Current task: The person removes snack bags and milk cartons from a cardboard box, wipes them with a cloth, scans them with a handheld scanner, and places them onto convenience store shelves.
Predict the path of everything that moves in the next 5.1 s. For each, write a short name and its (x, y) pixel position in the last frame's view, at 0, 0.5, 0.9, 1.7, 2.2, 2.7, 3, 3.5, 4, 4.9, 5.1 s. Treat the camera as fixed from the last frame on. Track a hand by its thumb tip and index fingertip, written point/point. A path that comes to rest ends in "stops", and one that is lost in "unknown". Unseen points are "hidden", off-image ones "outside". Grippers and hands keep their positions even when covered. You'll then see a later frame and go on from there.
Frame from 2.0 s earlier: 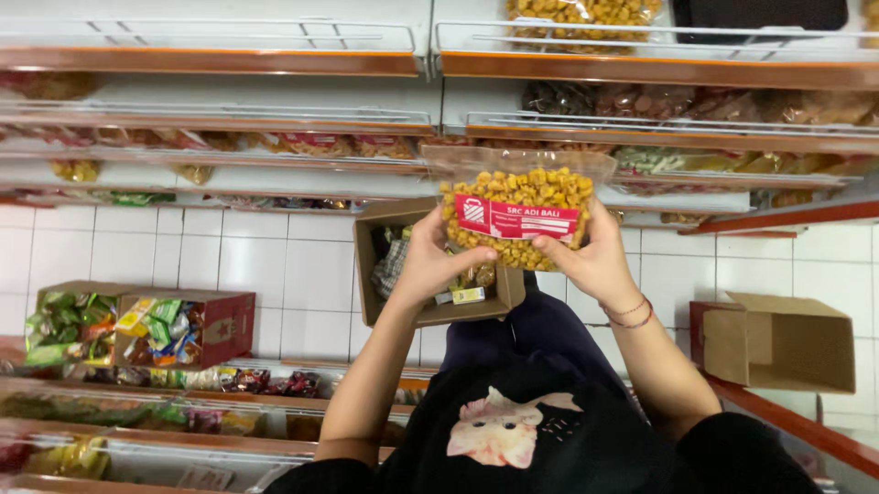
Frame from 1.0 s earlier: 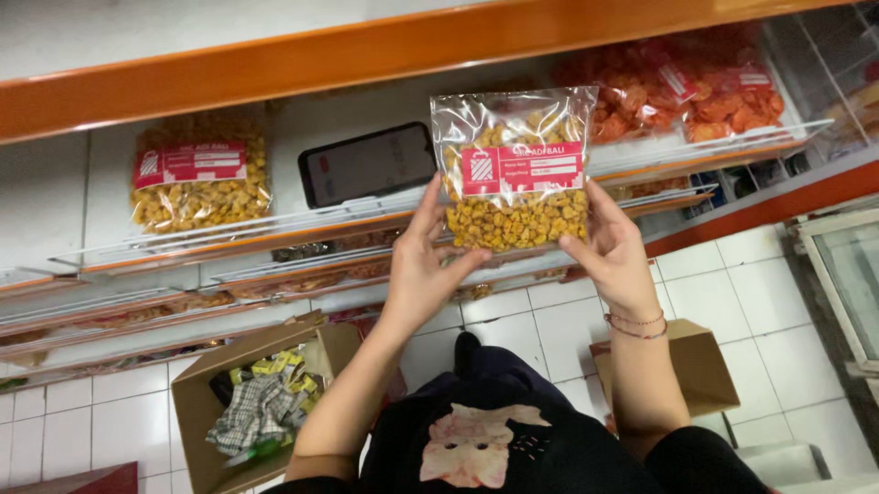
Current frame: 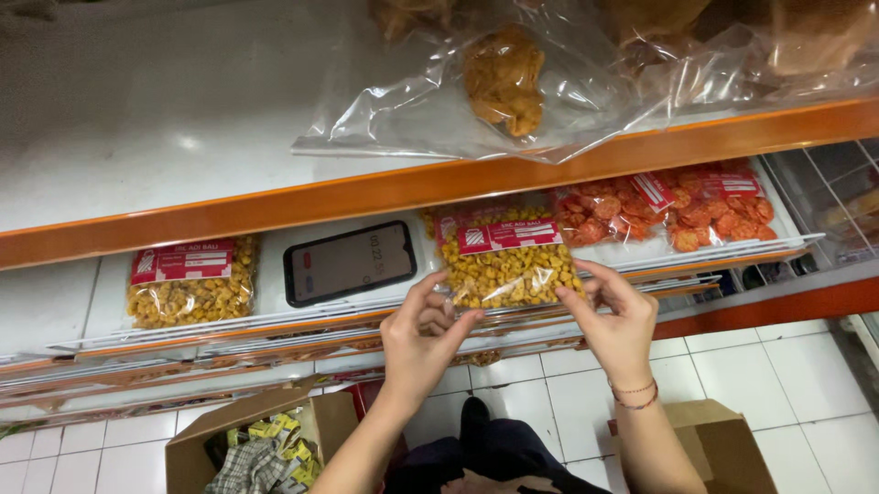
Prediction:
clear bag of yellow corn snacks with red label: (505, 252) (504, 246) (497, 237) (493, 237) (493, 237) hidden hidden hidden hidden hidden hidden
clear bag of yellow corn snacks with red label: hidden hidden hidden hidden hidden (317, 466) (317, 466) (343, 446) (342, 432) (293, 412) (312, 406)
pale green cloth: hidden hidden hidden hidden hidden (320, 423) (320, 423) (320, 423) (320, 423) (303, 430) (320, 420)
left hand: (477, 312)/(446, 272) (470, 291)/(450, 282) (457, 278)/(450, 279) (469, 302)/(455, 275) (346, 400)/(327, 376) outside outside/(245, 492) (339, 460)/(339, 455) (339, 452)/(337, 445) (301, 441)/(298, 433) (339, 434)/(314, 414)
right hand: (563, 290)/(576, 261) (554, 270)/(577, 267) (548, 260)/(563, 253) (553, 269)/(558, 262) (385, 386)/(384, 369) (215, 472)/(197, 470) (234, 451)/(223, 449) (285, 440)/(278, 438) (300, 427)/(294, 426) (296, 427)/(295, 404) (308, 419)/(311, 396)

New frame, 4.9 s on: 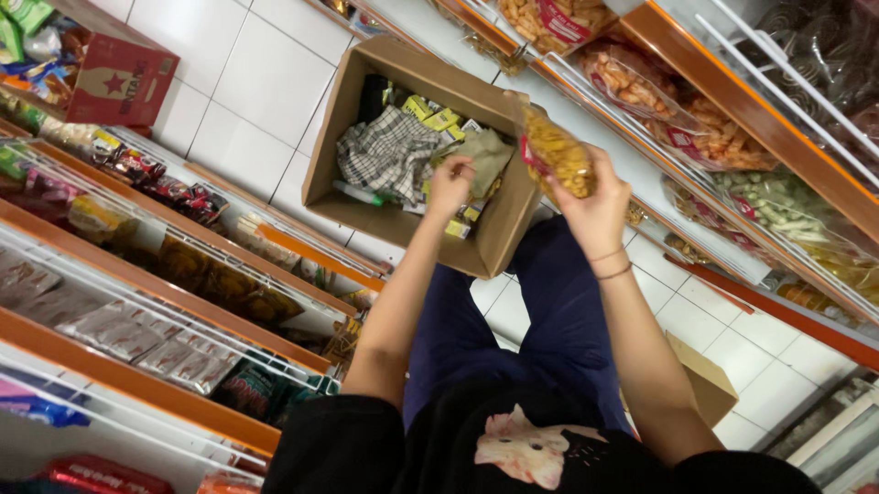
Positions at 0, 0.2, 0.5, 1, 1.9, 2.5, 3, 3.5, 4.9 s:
clear bag of yellow corn snacks with red label: (554, 151) (582, 163) (583, 187) (585, 179) (600, 249) (653, 332) (818, 175) (675, 226) (586, 283)
pale green cloth: (481, 155) (482, 152) (488, 155) (482, 152) (501, 213) (659, 237) (595, 337) (517, 327) (712, 289)
left hand: (476, 167)/(472, 154) (493, 183)/(484, 141) (475, 149)/(476, 133) (455, 131)/(461, 135) (579, 299)/(588, 237) (748, 393)/outside (645, 421)/(692, 378) (654, 346)/(542, 259) (840, 424)/outside
right hand: (552, 175)/(580, 149) (581, 181)/(604, 155) (598, 188)/(606, 187) (613, 181)/(612, 166) (721, 285)/(651, 218) (868, 379)/(743, 222) outside outside (859, 365)/(658, 254)

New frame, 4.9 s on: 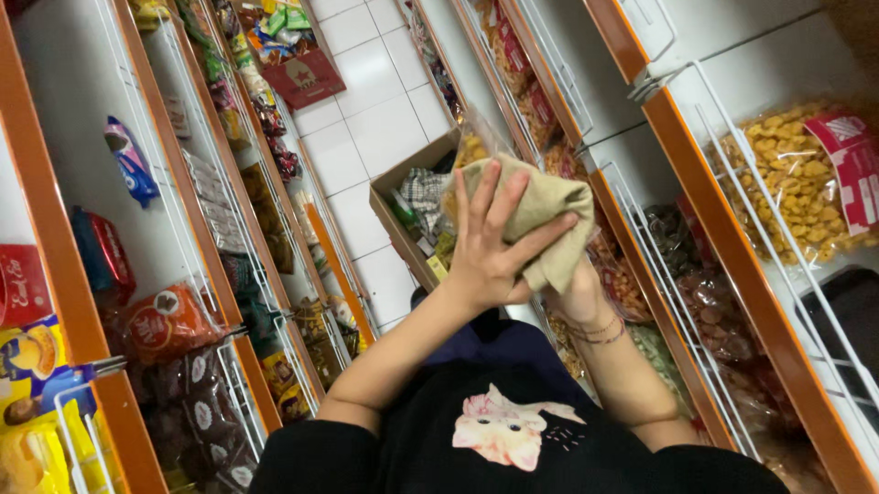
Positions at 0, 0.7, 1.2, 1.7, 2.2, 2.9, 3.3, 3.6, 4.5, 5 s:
clear bag of yellow corn snacks with red label: (494, 172) (494, 175) (527, 131) (515, 196) (507, 204) (461, 147) (467, 188) (465, 170) (471, 176) (524, 168)
pale green cloth: (538, 217) (478, 120) (453, 183) (477, 196) (462, 192) hidden hidden hidden hidden hidden
black-and-white checkered cloth: (424, 195) (424, 195) (424, 195) (424, 195) (432, 205) (468, 178) (430, 97) (415, 80) (427, 234) (499, 224)
left hand: (554, 271)/(561, 221) (481, 153)/(491, 94) (436, 190)/(452, 164) (481, 202)/(472, 178) (429, 195)/(428, 186) (460, 241)/(480, 189) (453, 176)/(439, 117) (447, 154)/(431, 98) (446, 232)/(441, 194) (505, 266)/(520, 258)
right hand: (561, 229)/(525, 191) (551, 160)/(511, 126) (608, 137)/(594, 101) (557, 193)/(547, 181) (547, 202)/(538, 190) (510, 169)/(486, 148) (502, 160)/(474, 139) (516, 153)/(487, 122) (531, 188)/(563, 126) (583, 174)/(540, 147)

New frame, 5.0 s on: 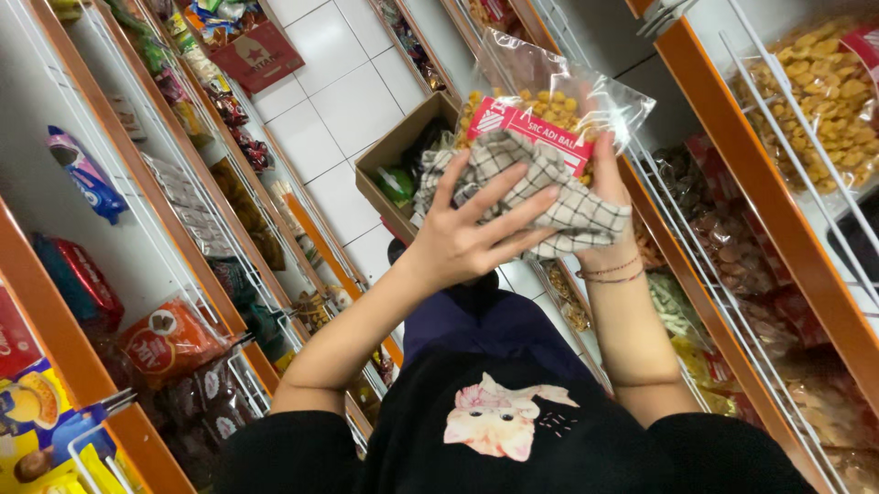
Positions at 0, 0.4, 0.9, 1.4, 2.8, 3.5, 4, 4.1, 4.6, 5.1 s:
clear bag of yellow corn snacks with red label: (543, 126) (533, 151) (482, 112) (482, 138) (854, 421) outside outside outside outside outside
black-and-white checkered cloth: (529, 192) (482, 75) outside (439, 134) (432, 143) stops
left hand: (536, 236)/(554, 225) (509, 143)/(494, 98) (452, 41)/(448, 29) (454, 147)/(439, 131) (744, 402)/(818, 364) outside outside outside outside outside
right hand: (611, 125)/(556, 101) (593, 143)/(559, 96) (535, 135)/(517, 102) (527, 151)/(526, 140) (767, 451)/(798, 427) outside outside outside outside outside

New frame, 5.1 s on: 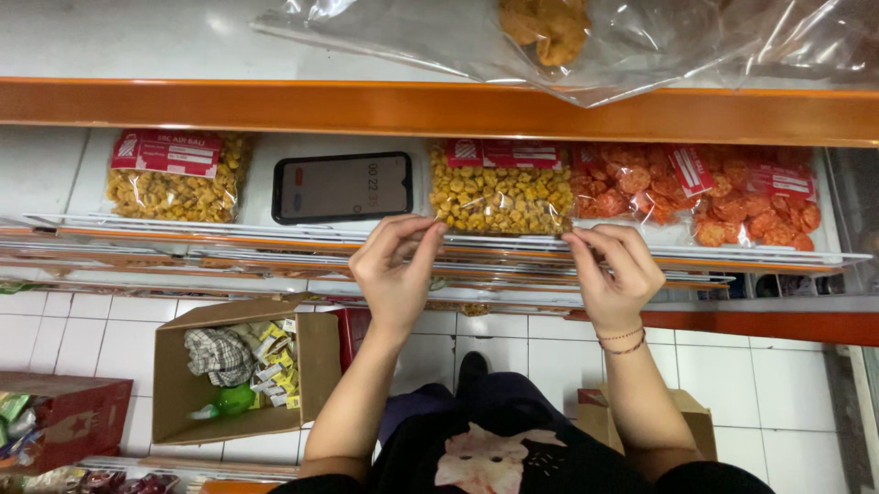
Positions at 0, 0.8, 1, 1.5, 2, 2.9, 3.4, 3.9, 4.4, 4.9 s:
clear bag of yellow corn snacks with red label: hidden hidden (299, 364) (299, 364) (292, 356) (269, 367) (190, 376) (149, 383) (155, 372) (281, 351)
left hand: (437, 225)/(431, 217) (381, 314)/(363, 306) (288, 361)/(272, 359) (134, 437)/(129, 437) (285, 375)/(283, 369) (242, 369)/(249, 360) (105, 423)/(107, 411) (89, 400)/(76, 387) (79, 378)/(65, 368) (188, 379)/(153, 351)
right hand: (570, 234)/(583, 230) (456, 309)/(459, 298) (364, 337)/(363, 329) (211, 353)/(206, 352) (259, 348)/(258, 347) (243, 344)/(235, 338) (193, 378)/(189, 363) (118, 405)/(109, 377) (121, 398)/(114, 351) (246, 410)/(250, 361)

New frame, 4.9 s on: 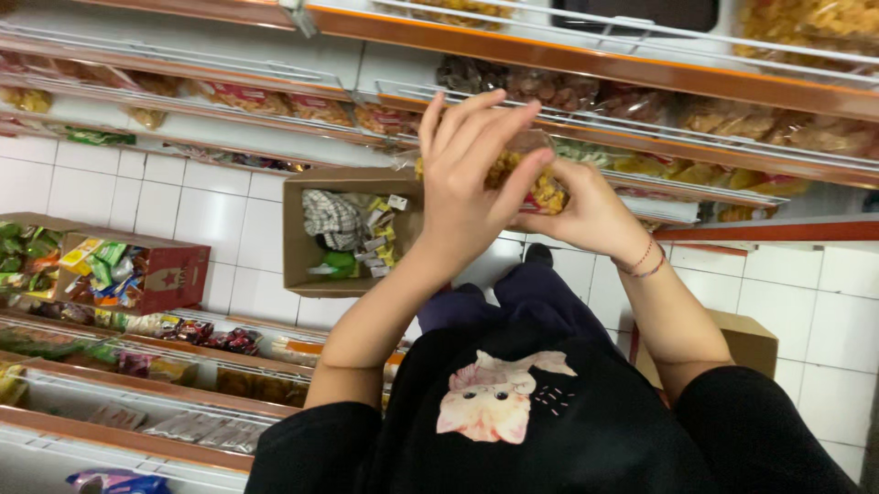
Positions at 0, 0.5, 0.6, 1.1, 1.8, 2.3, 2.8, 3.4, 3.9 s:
clear bag of yellow corn snacks with red label: (522, 178) (725, 157) (785, 140) (838, 99) (870, 30) outside outside outside outside
left hand: (542, 154)/(533, 110) (791, 113)/(808, 30) (812, 138)/(840, 16) (806, 147)/(799, 50) (848, 112)/outside (848, 42)/outside (847, 10)/outside (808, 58)/(830, 4) (509, 194)/(499, 182)
right hand: (512, 223)/(519, 174) (725, 202)/(732, 158) (778, 185)/(788, 144) (868, 180)/outside outside outside outside outside (635, 158)/(648, 145)

